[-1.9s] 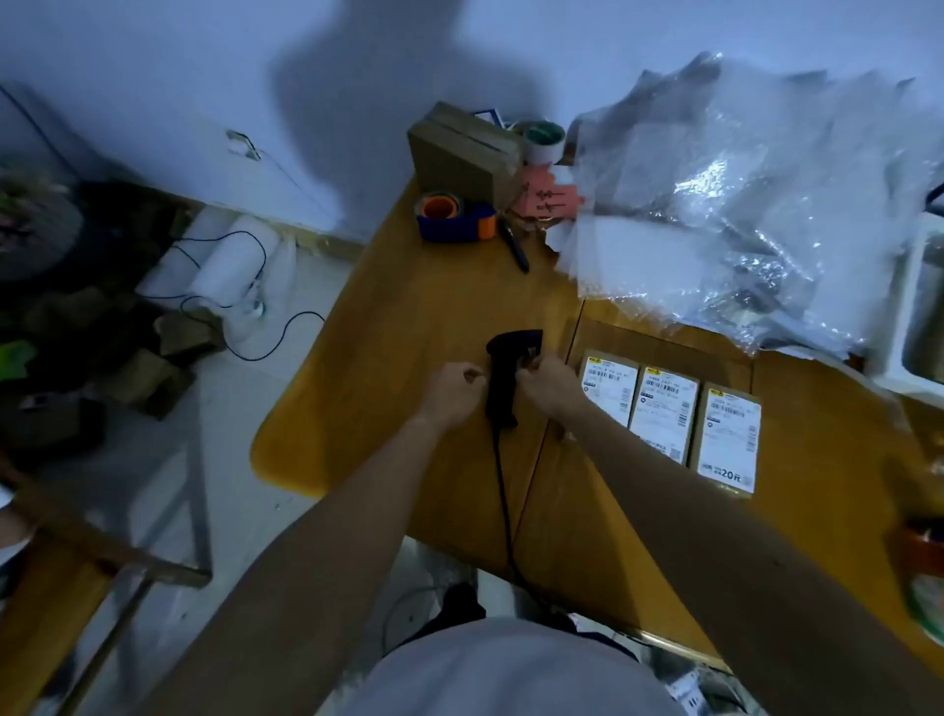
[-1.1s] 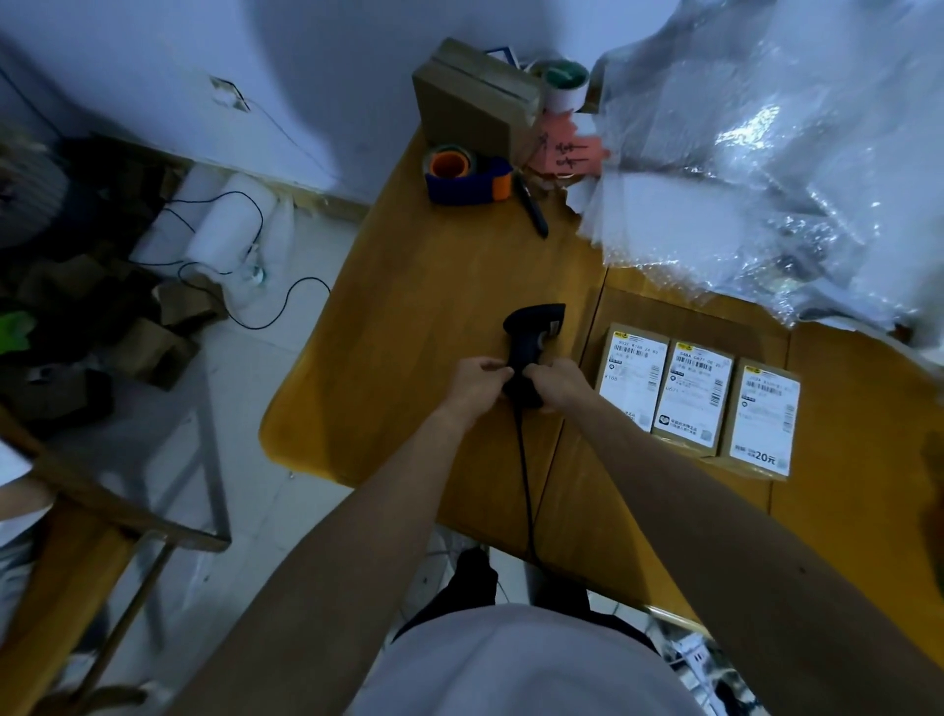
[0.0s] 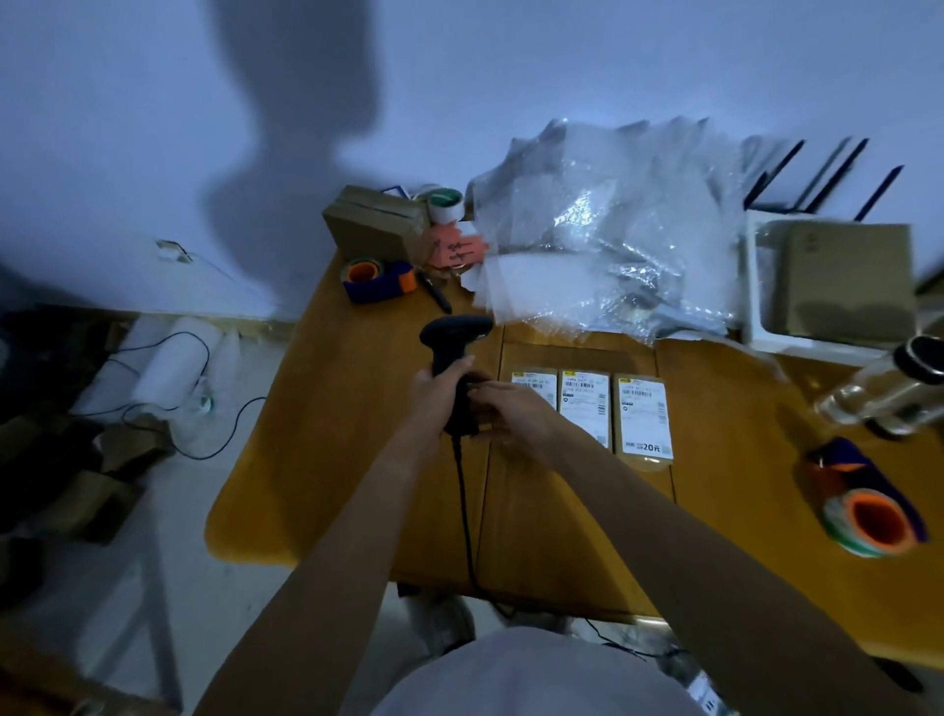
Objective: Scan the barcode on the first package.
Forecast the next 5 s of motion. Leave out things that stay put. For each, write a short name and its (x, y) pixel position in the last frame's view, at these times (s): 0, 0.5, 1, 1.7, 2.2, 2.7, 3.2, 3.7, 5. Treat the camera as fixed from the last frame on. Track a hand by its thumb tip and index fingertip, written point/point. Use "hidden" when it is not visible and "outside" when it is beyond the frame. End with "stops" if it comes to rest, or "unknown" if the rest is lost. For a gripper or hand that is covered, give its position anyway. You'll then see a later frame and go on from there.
black barcode scanner: (453, 363) (453, 395) (463, 421) (480, 420) (443, 432) (448, 428) (481, 392) (510, 362) (508, 361)
small box with white label: (534, 393) (534, 393) (534, 393) (534, 393) (492, 410) (488, 402) (529, 360) (592, 332) (606, 342)
left hand: (473, 360)/(475, 372) (476, 400)/(472, 405) (492, 429)/(487, 434) (499, 426)/(499, 429) (464, 432)/(465, 437) (469, 425)/(468, 426) (504, 393)/(499, 395) (540, 362)/(545, 373) (540, 362)/(532, 382)
right hand: (469, 394)/(460, 395) (521, 409)/(515, 421) (540, 414)/(541, 411) (551, 430)/(559, 442) (506, 432)/(507, 429) (501, 415)/(514, 404) (536, 396)/(551, 375) (573, 354)/(589, 343) (582, 361)/(604, 349)

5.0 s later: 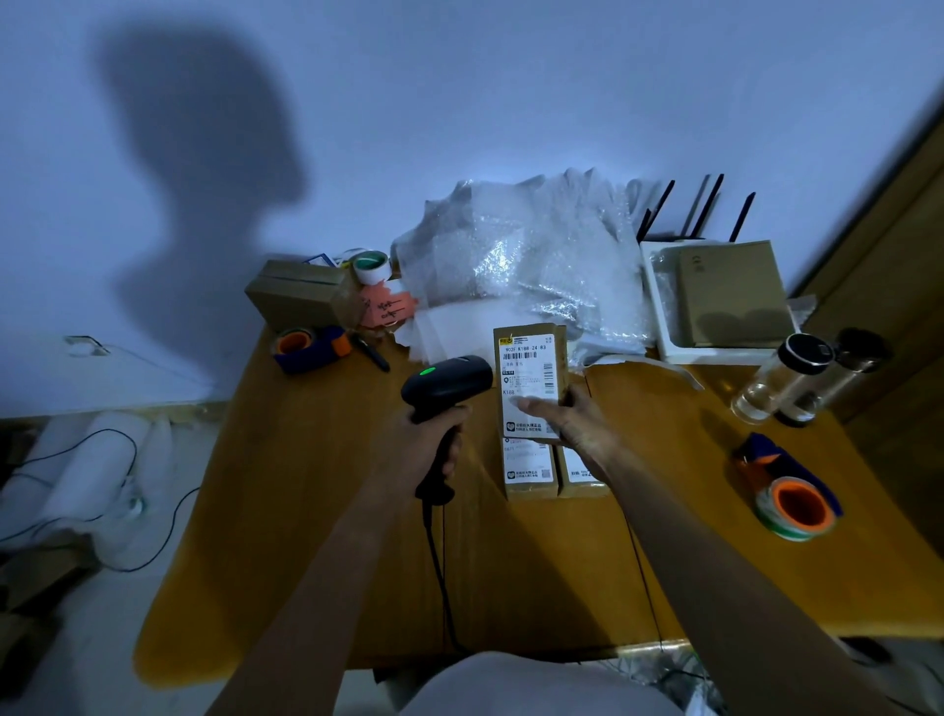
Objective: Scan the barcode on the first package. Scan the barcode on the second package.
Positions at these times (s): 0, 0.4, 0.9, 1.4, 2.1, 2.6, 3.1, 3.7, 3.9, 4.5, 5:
black barcode scanner: (440, 415) (436, 416) (431, 420) (402, 436) (366, 481) (363, 491) (379, 482) (410, 473) (411, 474) (407, 477) (403, 486)
small box with white label: (529, 382) (526, 390) (522, 395) (478, 424) (429, 460) (451, 446) (458, 447) (463, 454) stops
small box with white label: (528, 461) (528, 461) (528, 461) (528, 461) (528, 461) (528, 461) (528, 461) (528, 461) (528, 461) (518, 440) (508, 440)
left hand: (470, 411)/(464, 432) (468, 412)/(459, 435) (464, 418)/(455, 443) (433, 428)/(423, 455) (399, 470)/(388, 496) (397, 482)/(385, 509) (412, 472)/(400, 500) (441, 466)/(432, 489) (443, 468)/(430, 494) (440, 470)/(430, 493) (435, 479)/(425, 502)
right hand: (511, 403)/(533, 387) (516, 410)/(532, 396) (512, 414)/(527, 399) (484, 453)/(499, 437) (445, 490)/(449, 484) (464, 474)/(464, 484) (482, 481)/(473, 501) (516, 465)/(548, 436) (511, 470)/(548, 442) (502, 468)/(553, 446) (494, 473)/(541, 437)

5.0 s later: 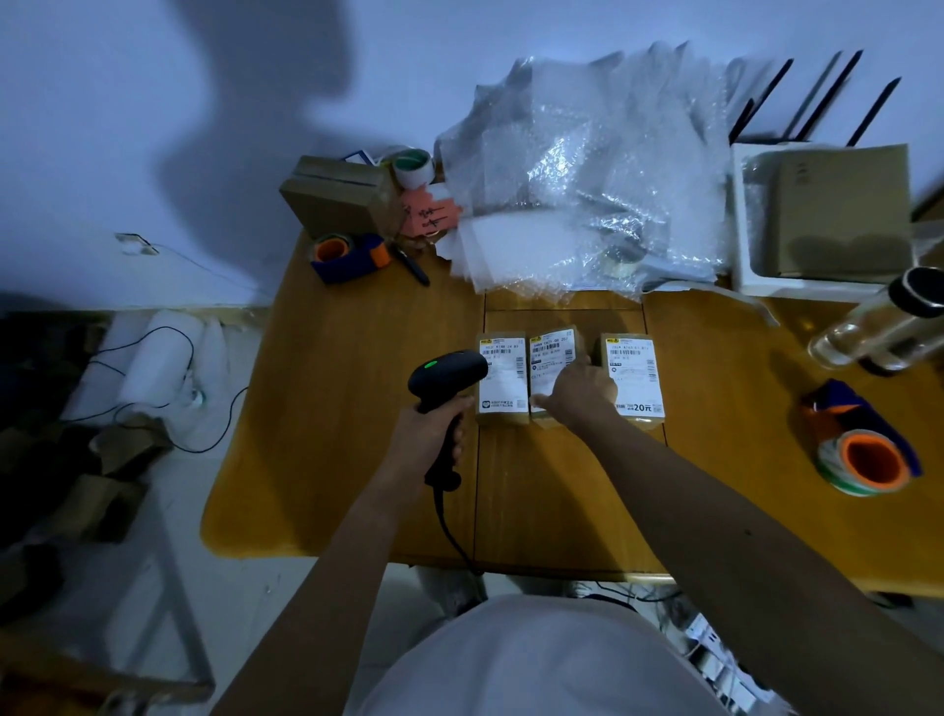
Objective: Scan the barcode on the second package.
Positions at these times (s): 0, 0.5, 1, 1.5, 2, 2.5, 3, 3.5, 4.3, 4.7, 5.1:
black barcode scanner: (441, 407) (429, 412) (440, 402) (480, 380) (497, 373) (506, 401) (506, 423) (507, 421) (470, 388) (440, 377) (434, 387)
small box with white label: (553, 368) (543, 373) (552, 378) (603, 360) (632, 360) (617, 383) (613, 404) (616, 403) (609, 380) (560, 364) (562, 366)
left hand: (475, 403)/(464, 425) (463, 405)/(452, 430) (473, 396)/(463, 422) (517, 379)/(510, 396) (536, 374)/(528, 388) (546, 403)/(533, 420) (545, 423)/(529, 445) (546, 423)/(532, 444) (507, 384)/(496, 404) (475, 366)/(467, 391) (473, 377)/(463, 401)
right hand: (534, 400)/(587, 366) (529, 402)/(592, 367) (527, 401)/(592, 386) (578, 393)/(608, 378) (599, 393)/(614, 366) (587, 414)/(616, 387) (586, 435)/(613, 408) (587, 434)/(609, 411) (584, 413)/(606, 399) (564, 386)/(562, 388) (561, 386)/(562, 386)

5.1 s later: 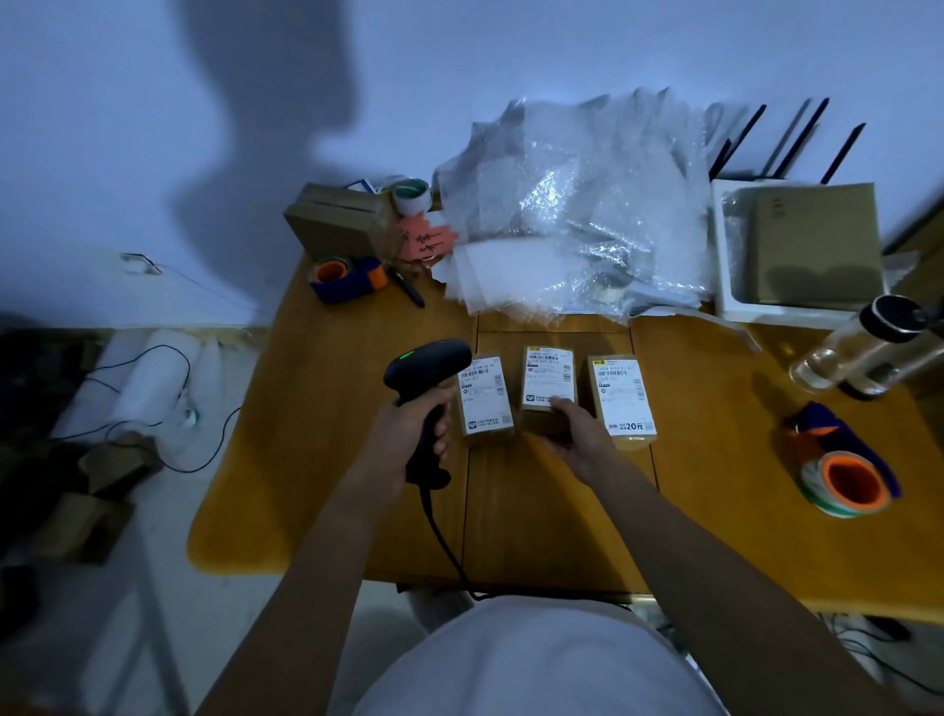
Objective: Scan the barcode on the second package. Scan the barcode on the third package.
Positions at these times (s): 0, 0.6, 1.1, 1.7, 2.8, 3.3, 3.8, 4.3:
black barcode scanner: (423, 400) (423, 407) (430, 405) (476, 395) (490, 407) (480, 390) (481, 357) (480, 354)
small box with white label: (547, 382) (536, 391) stops
small box with white label: (622, 399) (622, 399) (622, 399) (622, 399) (619, 398) (642, 389) (642, 346) (631, 330)
left hand: (461, 392)/(451, 415) (459, 397)/(449, 421) (466, 396)/(454, 420) (513, 391)/(499, 409) (527, 406)/(513, 424) (520, 386)/(503, 405) (522, 358)/(508, 381) (517, 354)/(509, 376)
right hand: (549, 404)/(551, 405) (546, 417)/(561, 415) (537, 419)/(552, 421) (582, 394)/(599, 383) (585, 424)/(640, 421) (602, 407)/(630, 413) (604, 369)/(628, 362) (592, 360)/(621, 339)

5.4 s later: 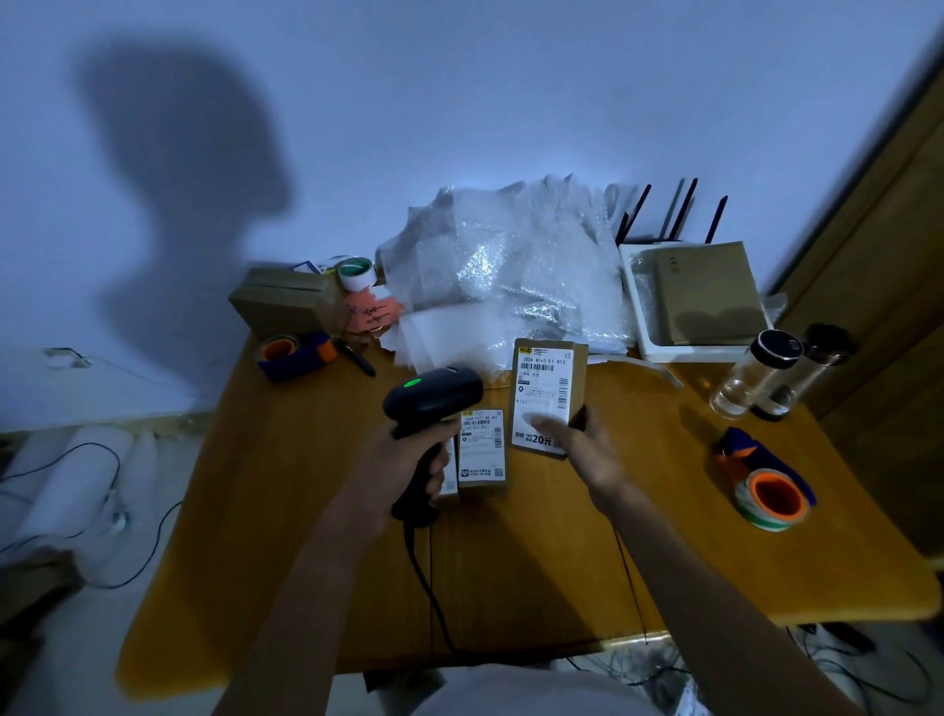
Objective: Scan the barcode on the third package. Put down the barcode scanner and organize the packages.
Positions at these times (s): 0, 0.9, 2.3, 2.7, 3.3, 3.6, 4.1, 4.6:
black barcode scanner: (423, 431) (417, 446) (415, 472) (373, 470) (355, 457) (350, 457) (357, 466) (360, 459)
small box with white label: (546, 397) (556, 417) (550, 446) stops
left hand: (459, 426)/(454, 445) (451, 442)/(442, 458) (446, 462)/(443, 482) (393, 470)/(401, 473) (360, 448)/(371, 458) (345, 455)/(352, 463) (356, 488)/(345, 479) (354, 495)/(348, 476)
right hand: (530, 420)/(549, 402) (545, 441)/(569, 437) (558, 462)/(565, 463) (555, 448)/(583, 450) (378, 471)/(379, 488) (359, 482)/(365, 473) (358, 490)/(364, 483) (361, 486)/(364, 483)

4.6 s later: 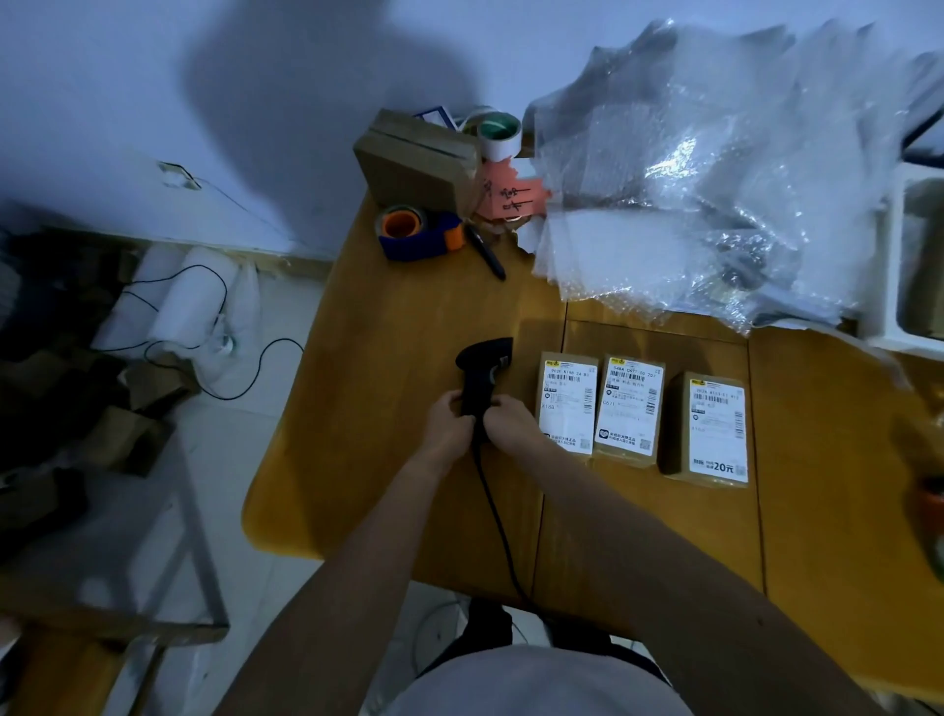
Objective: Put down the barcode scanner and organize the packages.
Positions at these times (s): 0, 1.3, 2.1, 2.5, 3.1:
small box with white label: (566, 404) (565, 403) (604, 403) (613, 404) (610, 393)
small box with white label: (630, 407) (630, 407) (630, 407) (681, 412) (678, 404)
small box with white label: (715, 430) (715, 430) (735, 428) (743, 427) (741, 415)
left hand: (471, 421)/(464, 395) (560, 430)/(531, 410) (598, 441)/(567, 406) (605, 442)/(579, 407) (604, 425)/(574, 393)
right hand: (483, 418)/(481, 409) (628, 399)/(617, 372) (725, 474)/(762, 438) (734, 474)/(772, 435) (736, 461)/(773, 430)

